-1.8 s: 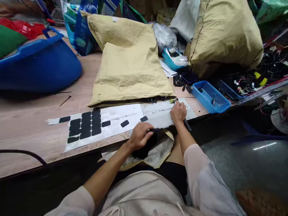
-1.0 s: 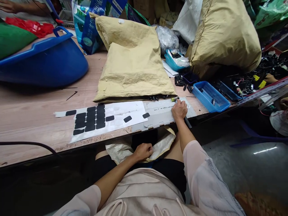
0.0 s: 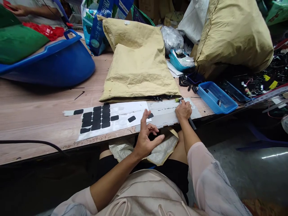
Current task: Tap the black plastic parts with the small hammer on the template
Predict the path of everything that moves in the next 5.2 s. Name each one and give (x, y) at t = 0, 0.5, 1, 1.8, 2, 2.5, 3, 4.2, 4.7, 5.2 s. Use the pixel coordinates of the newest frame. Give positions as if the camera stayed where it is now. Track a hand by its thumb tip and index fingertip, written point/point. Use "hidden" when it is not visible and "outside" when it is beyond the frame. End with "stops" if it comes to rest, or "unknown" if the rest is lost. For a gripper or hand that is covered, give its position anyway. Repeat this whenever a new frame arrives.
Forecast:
left hand: (163, 134)/(146, 109) (107, 105)/(55, 86) (96, 101)/(28, 79) (158, 115)/(134, 90) (163, 119)/(142, 94) (180, 141)/(170, 106) (185, 154)/(183, 118) (195, 182)/(211, 153) unknown

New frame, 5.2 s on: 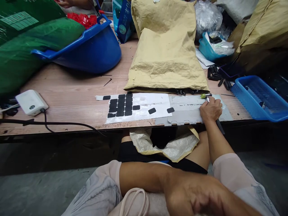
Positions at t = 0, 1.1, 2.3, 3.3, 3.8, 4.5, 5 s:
left hand: outside (169, 112)/(168, 102) (198, 135)/(215, 117) (183, 123)/(185, 113) (182, 122)/(184, 111) (182, 123)/(184, 112) (183, 121)/(183, 101)

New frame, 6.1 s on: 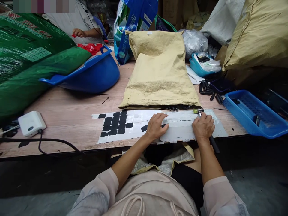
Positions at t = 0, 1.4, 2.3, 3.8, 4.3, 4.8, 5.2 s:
small hammer with yellow-green head: (204, 124) (194, 129) (179, 138) (199, 130) stops
black plastic part: hidden (168, 126) (169, 126) (169, 127) (169, 126) (169, 147) (167, 150)
left hand: (167, 123)/(168, 115) (168, 129)/(168, 126) (170, 129)/(170, 125) (170, 129)/(169, 126) (171, 129)/(170, 125) (168, 145)/(172, 147) (168, 147)/(171, 151)
right hand: (198, 117)/(202, 113) (192, 124)/(192, 119) (177, 131)/(175, 125) unknown

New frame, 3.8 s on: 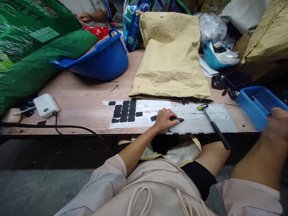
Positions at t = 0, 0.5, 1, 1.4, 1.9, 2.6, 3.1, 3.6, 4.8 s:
small hammer with yellow-green head: (213, 124) (213, 124) (211, 124) (211, 123) (212, 123) (212, 122) (212, 122) (201, 127) (207, 125)
black plastic part: (177, 119) (177, 118) (179, 138) (176, 141) hidden hidden hidden hidden hidden
black plastic part: hidden hidden hidden hidden hidden (183, 99) (178, 113) (176, 117) (176, 118)
left hand: (178, 121)/(176, 118) (178, 121)/(178, 118) (179, 135)/(181, 138) (177, 138)/(179, 142) (169, 147)/(168, 144) (185, 98)/(181, 98) (177, 114)/(177, 113) (175, 120)/(176, 117) (175, 121)/(175, 118)

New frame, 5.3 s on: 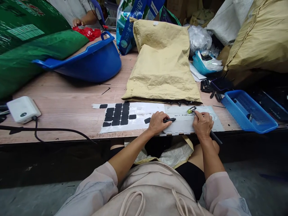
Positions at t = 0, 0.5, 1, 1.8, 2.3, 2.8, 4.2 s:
small hammer with yellow-green head: (202, 122) (204, 124) (204, 124) (204, 124) (204, 124) (203, 124) (188, 133)
black plastic part: (170, 120) (169, 120) (169, 120) (170, 133) hidden hidden hidden
black plastic part: hidden hidden hidden hidden hidden (182, 101) (173, 121)
left hand: (169, 122)/(169, 120) (170, 122)/(169, 121) (170, 122)/(168, 121) (171, 136)/(171, 133) (171, 145)/(171, 144) (177, 99)/(176, 98) (173, 124)/(171, 122)
right hand: (195, 116)/(194, 112) (231, 112)/(261, 110) (139, 149)/(141, 121) (127, 173)/(125, 146) (174, 128)/(174, 112) (198, 121)/(198, 119) (187, 134)/(183, 124)

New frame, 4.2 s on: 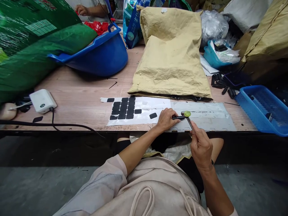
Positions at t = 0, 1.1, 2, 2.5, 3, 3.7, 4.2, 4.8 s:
small hammer with yellow-green head: (195, 131) (218, 118) (217, 118) (218, 118) (217, 118) (192, 128) (193, 130) (216, 122)
black plastic part: (179, 118) (169, 145) hidden hidden hidden hidden hidden hidden
black plastic part: hidden hidden (195, 99) (206, 88) (181, 112) (176, 117) stops
left hand: (179, 121)/(177, 118) (169, 148)/(169, 145) (191, 98)/(194, 99) (204, 90)/(204, 89) (182, 114)/(181, 111) (176, 120)/(177, 118) stops
right hand: (193, 132)/(189, 122) (215, 114)/(213, 109) (214, 115)/(213, 109) (213, 115)/(213, 109) (213, 114)/(213, 109) (191, 127)/(187, 120) (192, 129)/(188, 121) (212, 119)/(208, 113)

